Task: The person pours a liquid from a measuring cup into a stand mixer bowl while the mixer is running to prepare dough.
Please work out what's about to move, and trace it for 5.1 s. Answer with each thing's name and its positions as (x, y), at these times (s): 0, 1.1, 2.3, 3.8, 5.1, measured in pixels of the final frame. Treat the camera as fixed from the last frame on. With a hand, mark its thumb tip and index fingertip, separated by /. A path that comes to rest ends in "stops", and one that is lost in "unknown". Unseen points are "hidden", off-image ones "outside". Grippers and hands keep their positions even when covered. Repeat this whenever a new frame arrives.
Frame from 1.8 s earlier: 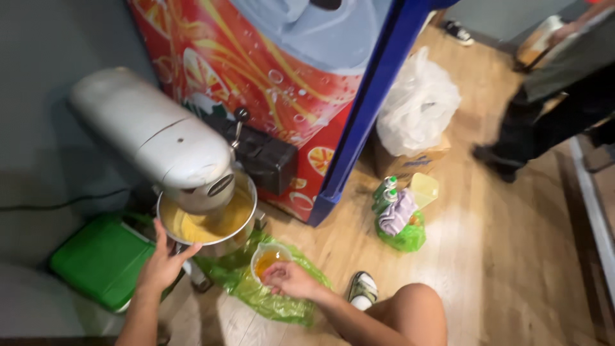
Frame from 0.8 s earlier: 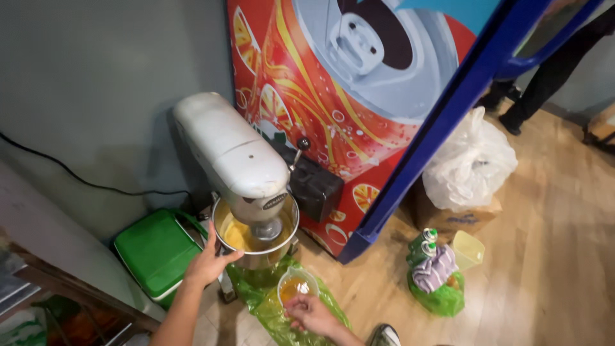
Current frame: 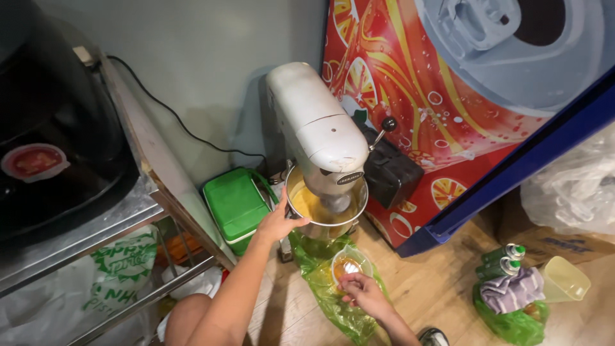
right hand: (344, 285)/(339, 281) (345, 289)/(344, 285) (342, 299)/(341, 297) (345, 306)/(340, 302) (344, 305)/(353, 307)

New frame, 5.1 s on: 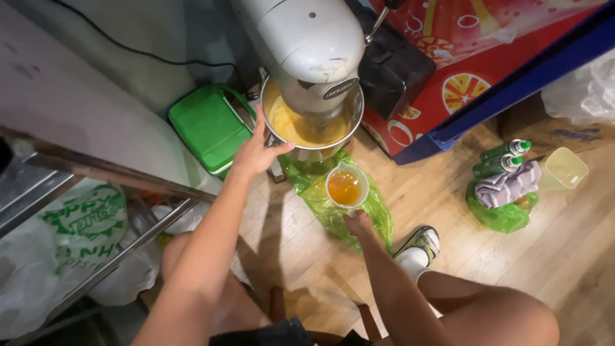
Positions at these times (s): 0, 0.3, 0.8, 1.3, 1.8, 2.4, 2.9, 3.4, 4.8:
clear plastic measuring jug with yellow liquid: (346, 187) (343, 189) (347, 187) (387, 165) (389, 161) (384, 163) stops
right hand: (342, 215)/(351, 215) (343, 205)/(345, 210) (348, 206)/(348, 211) (404, 189)/(401, 197) (408, 169)/(419, 181) (401, 162)/(415, 172) stops

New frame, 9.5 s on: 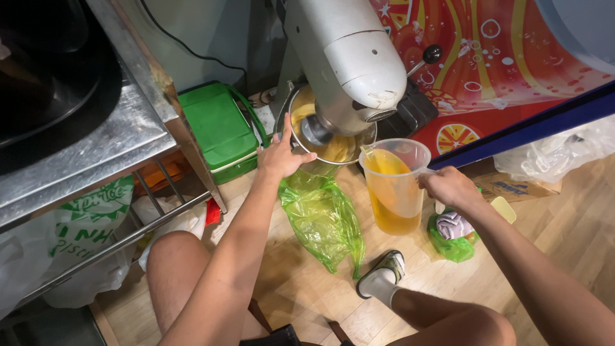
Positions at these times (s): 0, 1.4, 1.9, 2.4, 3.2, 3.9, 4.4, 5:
clear plastic measuring jug with yellow liquid: (395, 185) (390, 182) (369, 203) (335, 204) (325, 206) (337, 201) stops
right hand: (416, 182)/(425, 197) (408, 191)/(414, 207) (375, 226)/(373, 236) (336, 219)/(336, 225) (329, 222)/(332, 227) (377, 200)/(371, 196) (374, 186)/(369, 198) (369, 199)/(363, 192)

